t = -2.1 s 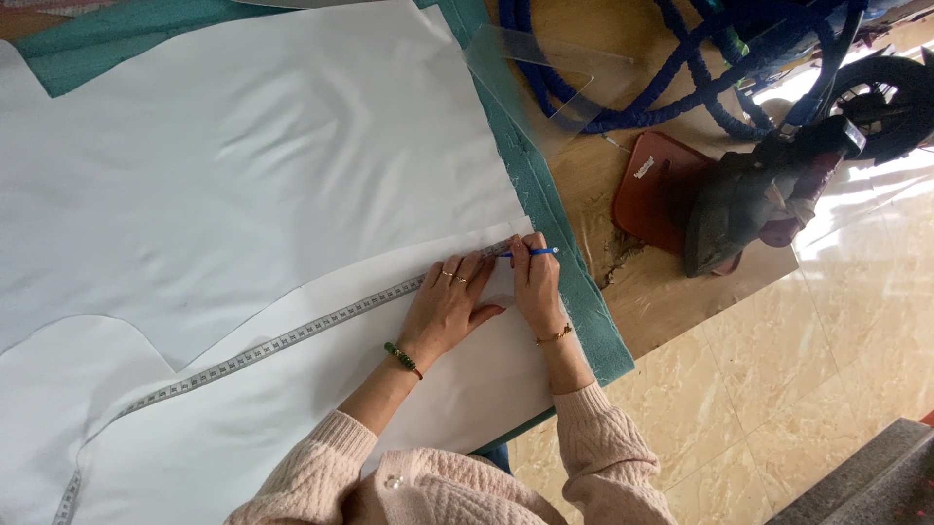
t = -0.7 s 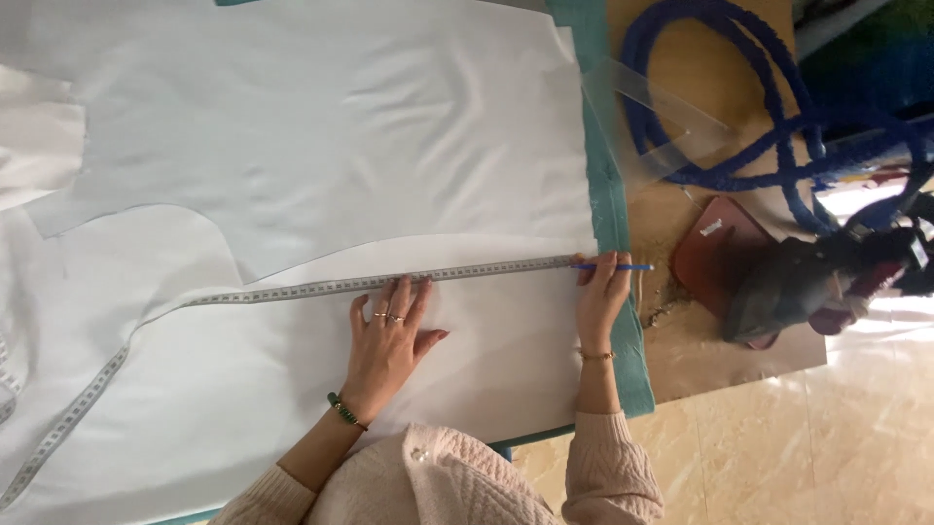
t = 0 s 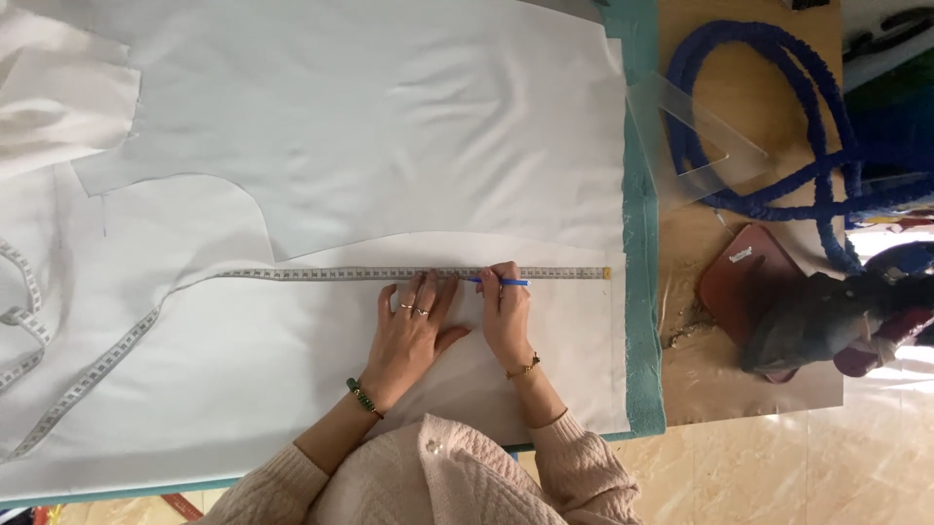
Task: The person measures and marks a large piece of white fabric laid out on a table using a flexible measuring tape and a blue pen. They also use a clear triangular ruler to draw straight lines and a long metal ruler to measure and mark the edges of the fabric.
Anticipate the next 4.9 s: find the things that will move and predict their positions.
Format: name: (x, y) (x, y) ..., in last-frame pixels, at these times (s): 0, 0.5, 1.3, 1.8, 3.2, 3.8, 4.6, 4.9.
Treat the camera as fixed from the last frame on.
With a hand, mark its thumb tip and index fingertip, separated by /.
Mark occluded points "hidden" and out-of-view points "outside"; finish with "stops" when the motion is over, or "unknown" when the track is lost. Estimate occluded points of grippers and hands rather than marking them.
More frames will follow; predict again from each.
flexible measuring tape: (277, 274) (275, 275) (184, 294) (100, 298) outside outside outside (18, 263)
blue pen: (498, 281) (494, 282) (487, 304) (488, 305) (128, 266) (119, 266) (215, 313) (358, 284)
left hand: (469, 329)/(453, 281) (469, 329)/(453, 281) (421, 320)/(398, 275) (157, 314)/(132, 272) (45, 324)/(34, 271) (52, 321)/(45, 270) (48, 320)/(33, 269) (41, 320)/(25, 268)
right hand: (490, 271)/(484, 279) (489, 271)/(483, 281) (476, 295)/(466, 293) (484, 292)/(468, 291) (121, 260)/(118, 263) (102, 260)/(108, 264) (209, 297)/(208, 305) (353, 272)/(345, 281)

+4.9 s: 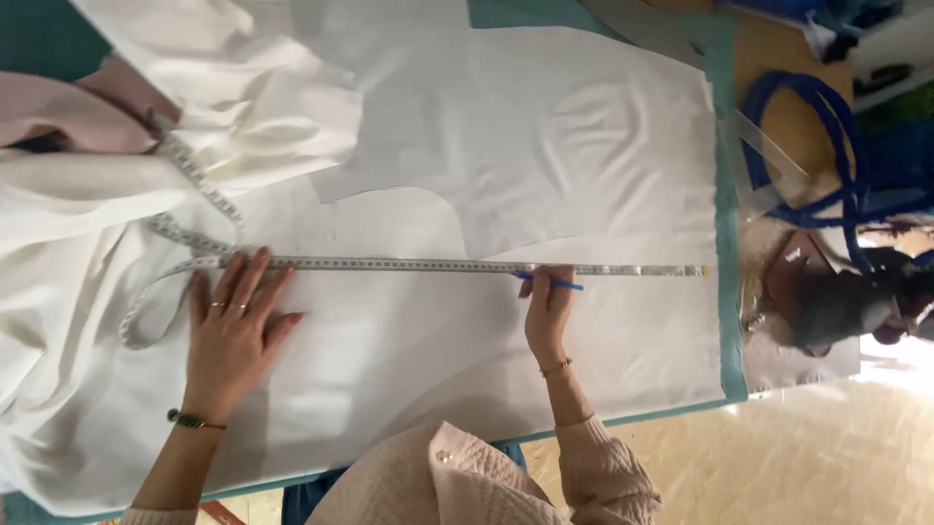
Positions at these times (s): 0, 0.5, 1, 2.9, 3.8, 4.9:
flexible measuring tape: (314, 264) (311, 264) (312, 263) hidden (179, 228) (179, 228)
blue pen: (549, 280) (562, 278) (555, 279) (647, 389) (680, 303) (693, 12)
right hand: (544, 270)/(536, 278) (559, 268)/(554, 278) (550, 271)/(548, 279) (654, 383)/(623, 368) (676, 299)/(668, 282) (678, 28)/(681, 5)

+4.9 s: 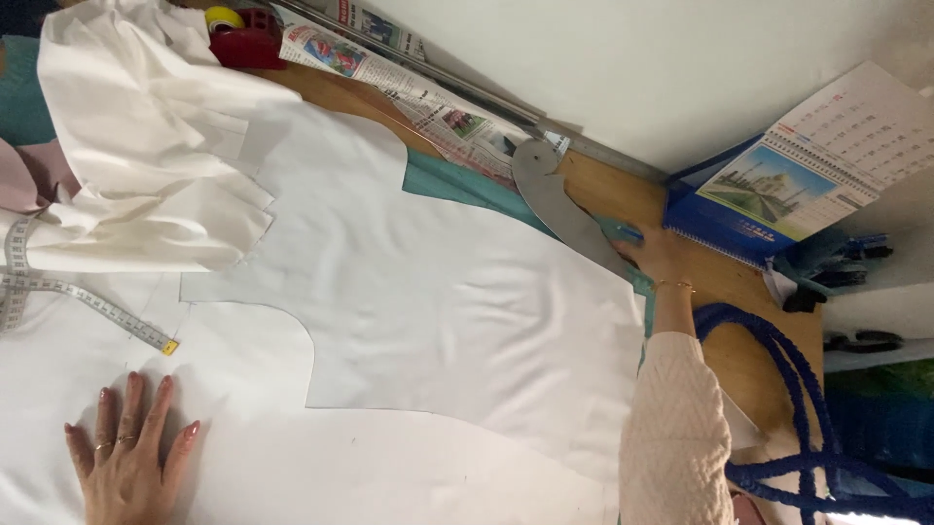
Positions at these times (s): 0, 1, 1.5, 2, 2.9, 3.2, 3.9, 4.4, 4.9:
blue pen: (629, 232) (792, 472) outside outside outside outside outside outside outside
long clear ruler with red markings: hidden (582, 277) (454, 432) outside outside outside outside outside outside
left hand: (193, 431)/(165, 381) (284, 447)/(274, 405) (440, 493)/(447, 508) outside outside/(579, 519) outside/(582, 522) outside/(580, 519) outside/(579, 520) outside/(562, 521)
right hand: (611, 241)/(622, 223) (747, 444)/(748, 444) outside outside outside outside outside outside outside

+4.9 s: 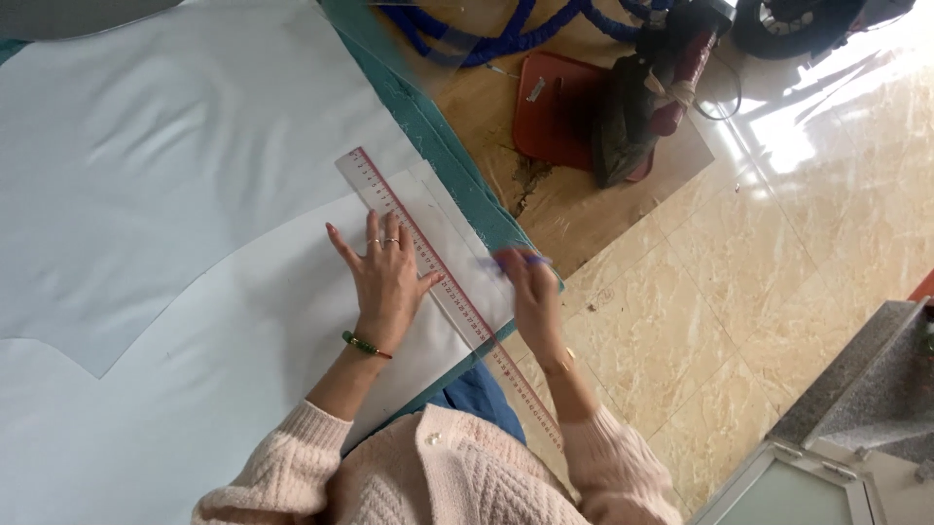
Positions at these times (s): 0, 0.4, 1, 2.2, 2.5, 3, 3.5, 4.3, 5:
blue pen: (518, 261) (430, 205) (453, 240) (442, 461) (432, 467) (429, 467) (428, 468) (300, 313) (288, 294)
long clear ruler with red markings: (460, 309) (455, 299) (457, 306) (354, 385) (348, 389) stops
left hand: (446, 276)/(405, 229) (451, 290)/(405, 232) (450, 292)/(405, 232) (323, 359)/(271, 301) (322, 360)/(272, 302) (321, 361)/(270, 303) (321, 360)/(271, 302) (348, 378)/(284, 297) (350, 375)/(285, 299)
right hand: (515, 257)/(492, 254) (431, 201)/(417, 197) (440, 242)/(433, 235) (428, 458)/(415, 449) (417, 462)/(405, 450) (416, 461)/(404, 448) (415, 463)/(405, 450) (305, 318)/(291, 299) (291, 296)/(278, 283)

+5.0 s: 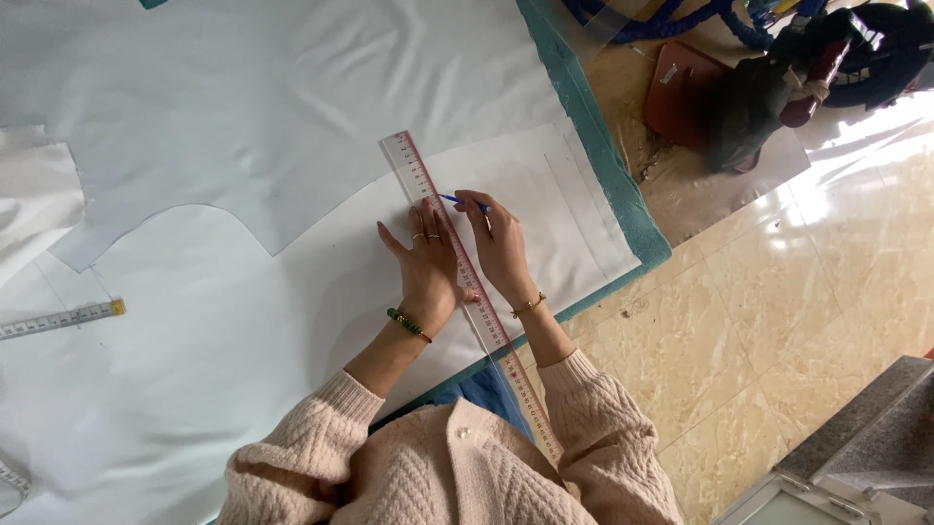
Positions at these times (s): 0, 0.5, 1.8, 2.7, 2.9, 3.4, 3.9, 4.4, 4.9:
blue pen: (466, 203) (522, 320) (625, 369) (445, 450) (455, 454) (448, 457) (447, 455) (446, 455) (455, 446)
long clear ruler with red markings: (479, 306) (484, 318) (578, 213) (376, 359) (379, 365) (375, 364) stops
left hand: (484, 295)/(440, 215) (481, 300)/(439, 214) (494, 412)/(488, 375) (356, 333)/(319, 269) stops
right hand: (470, 203)/(457, 192) (527, 325)/(516, 323) (611, 363)/(599, 354) (434, 442)/(428, 433) (439, 442)/(435, 432) (432, 444)/(426, 437) (434, 444)/(426, 438) (433, 444)/(426, 437) (443, 437)/(439, 424)

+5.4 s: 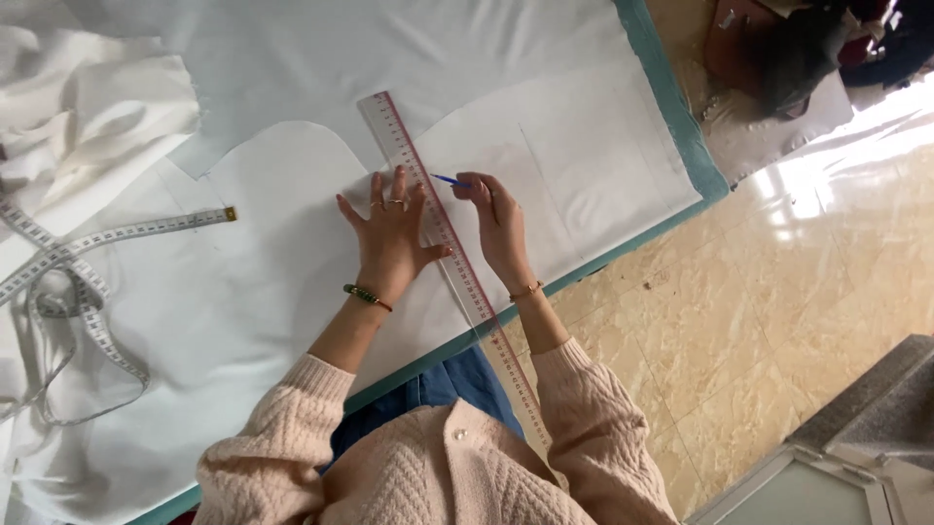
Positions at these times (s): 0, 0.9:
blue pen: (454, 181) (534, 332)
right hand: (479, 182)/(460, 176) (531, 325)/(517, 332)

